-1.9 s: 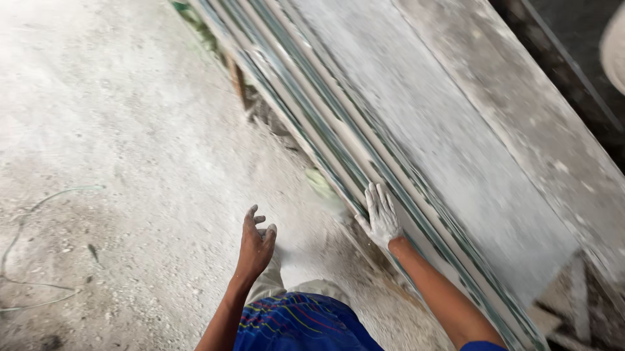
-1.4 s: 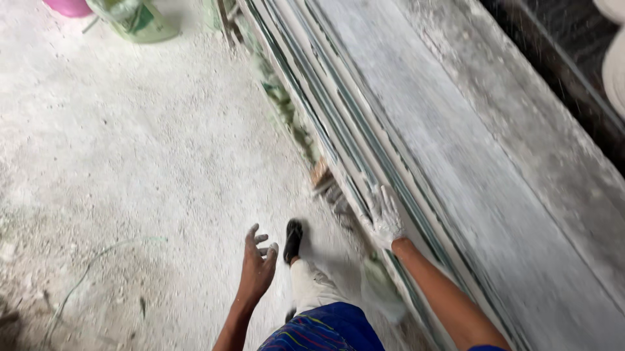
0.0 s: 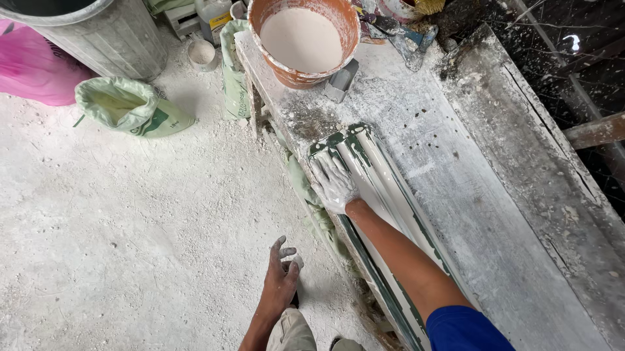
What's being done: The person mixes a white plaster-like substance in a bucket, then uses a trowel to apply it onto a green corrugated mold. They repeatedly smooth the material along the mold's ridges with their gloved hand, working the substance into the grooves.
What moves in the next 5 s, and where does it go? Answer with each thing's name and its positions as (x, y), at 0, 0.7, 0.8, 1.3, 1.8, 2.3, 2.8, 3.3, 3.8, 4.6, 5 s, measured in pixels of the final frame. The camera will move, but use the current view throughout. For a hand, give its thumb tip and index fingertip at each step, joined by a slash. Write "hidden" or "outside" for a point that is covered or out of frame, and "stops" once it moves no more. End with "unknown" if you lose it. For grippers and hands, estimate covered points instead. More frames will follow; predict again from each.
left hand: (296, 263)/(283, 238) outside/(325, 332) outside outside outside outside outside outside outside outside outside
right hand: (314, 184)/(315, 159) (363, 285)/(366, 257) (376, 309)/(379, 279) outside outside outside outside outside outside outside outside

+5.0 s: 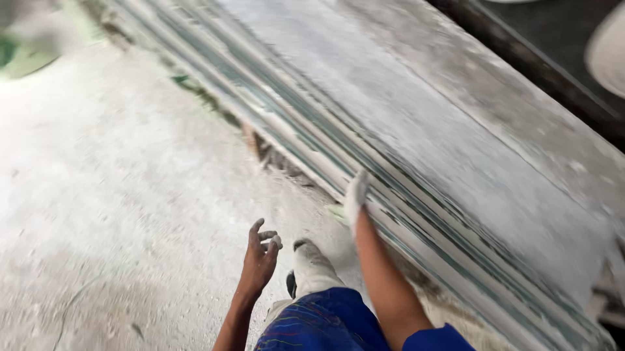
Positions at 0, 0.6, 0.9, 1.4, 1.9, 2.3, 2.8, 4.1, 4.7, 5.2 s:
left hand: (275, 243)/(262, 222) (171, 209)/(157, 196) (89, 153)/(90, 152) outside outside outside outside outside outside outside
right hand: (361, 170)/(363, 173) (288, 96)/(286, 116) (246, 57)/(246, 80) (204, 12)/(210, 29) outside outside outside outside outside outside/(146, 3)

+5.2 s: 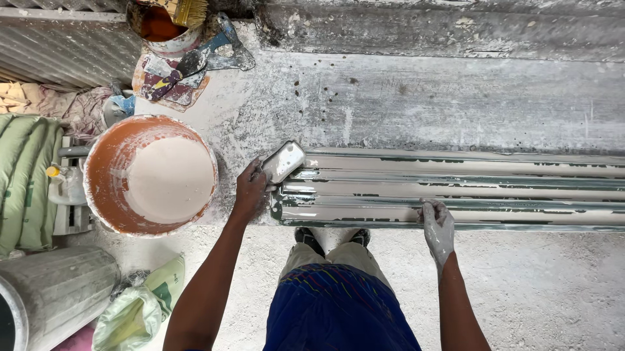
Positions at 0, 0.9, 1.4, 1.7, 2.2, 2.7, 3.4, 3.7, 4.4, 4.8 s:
gray metal scoop: (282, 163) (274, 166) (275, 167) (274, 166) (282, 163) (317, 155) (362, 150) (378, 152) (454, 153) (508, 156)
left hand: (267, 172)/(262, 157) (259, 179)/(255, 166) (262, 179)/(253, 163) (261, 179)/(251, 163) (270, 174)/(258, 158) (307, 164)/(298, 147) (365, 157)/(357, 137) (390, 158)/(382, 139) (480, 157)/(476, 144) (546, 159)/(546, 144)
right hand: (425, 203)/(421, 201) (420, 201)/(416, 198) (417, 201)/(413, 197) (418, 201)/(415, 198) (423, 202)/(418, 200) (442, 210)/(438, 206) (480, 222)/(474, 219) (507, 231)/(500, 227) (595, 238)/(585, 233) outside

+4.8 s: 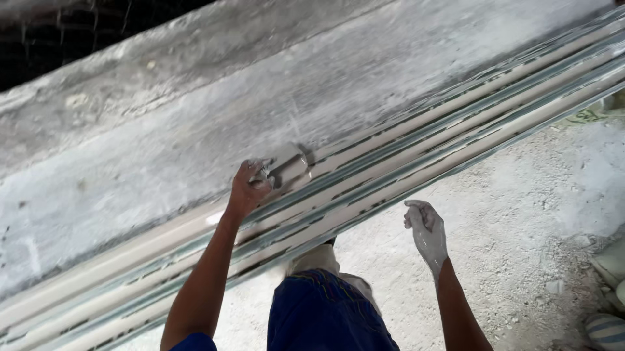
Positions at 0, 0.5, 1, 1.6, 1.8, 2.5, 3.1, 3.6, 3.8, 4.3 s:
gray metal scoop: (288, 167) (386, 121) (455, 78) (536, 40) (568, 27) (597, 17) (479, 82) (392, 136) (362, 160) (252, 231)
left hand: (273, 179)/(265, 164) (372, 133)/(366, 119) (442, 89)/(437, 75) (523, 52)/(520, 35) (557, 38)/(548, 25) (606, 28)/(583, 23) (494, 87)/(471, 90) (407, 137)/(386, 140) (384, 161)/(362, 165) (274, 229)/(250, 234)
right hand: (413, 207)/(407, 204) (512, 165)/(503, 164) (583, 126)/(573, 125) outside outside outside (551, 18)/(548, 21) (459, 79)/(457, 82) (420, 104)/(417, 108) (327, 155)/(325, 158)

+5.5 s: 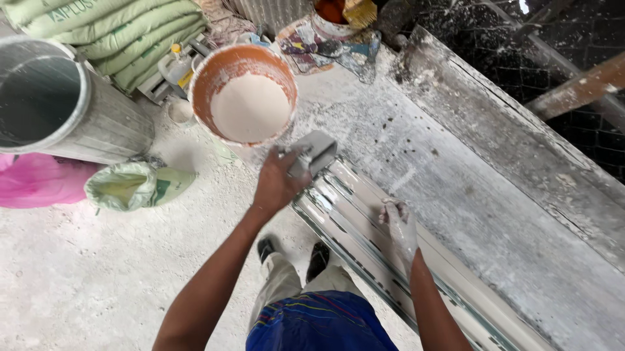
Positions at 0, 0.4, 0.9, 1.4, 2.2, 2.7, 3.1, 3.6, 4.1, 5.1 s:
gray metal scoop: (314, 153) (255, 85) (271, 97) (261, 85) (314, 151) (311, 185) (313, 185) (352, 210) (408, 251) outside
left hand: (309, 175)/(301, 146) (256, 104)/(252, 79) (261, 91)/(263, 85) (248, 83)/(247, 69) (292, 143)/(298, 140) (295, 188)/(297, 172) (298, 189)/(296, 171) (336, 213)/(340, 191) (392, 251)/(403, 229) outside/(507, 345)
right hand: (390, 204)/(385, 202) (396, 205)/(393, 204) (399, 232)/(395, 227) (417, 256)/(413, 251) (411, 282)/(406, 276) (399, 305)/(396, 299) (399, 309)/(397, 303) (411, 335)/(408, 327) outside outside

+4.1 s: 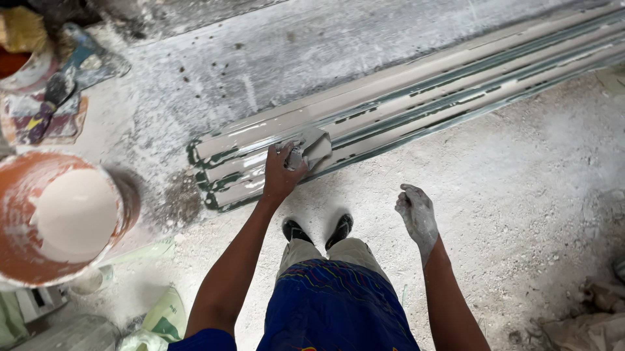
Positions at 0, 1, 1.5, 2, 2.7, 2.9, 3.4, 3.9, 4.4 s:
gray metal scoop: (311, 149) (437, 106) (506, 81) (586, 45) outside outside outside outside outside
left hand: (305, 163)/(292, 144) (431, 120)/(421, 100) (498, 97)/(491, 77) (577, 64)/(570, 43) outside outside outside outside outside
right hand: (409, 190)/(403, 187) (505, 162)/(497, 160) (587, 138)/(578, 136) outside outside outside outside outside outside

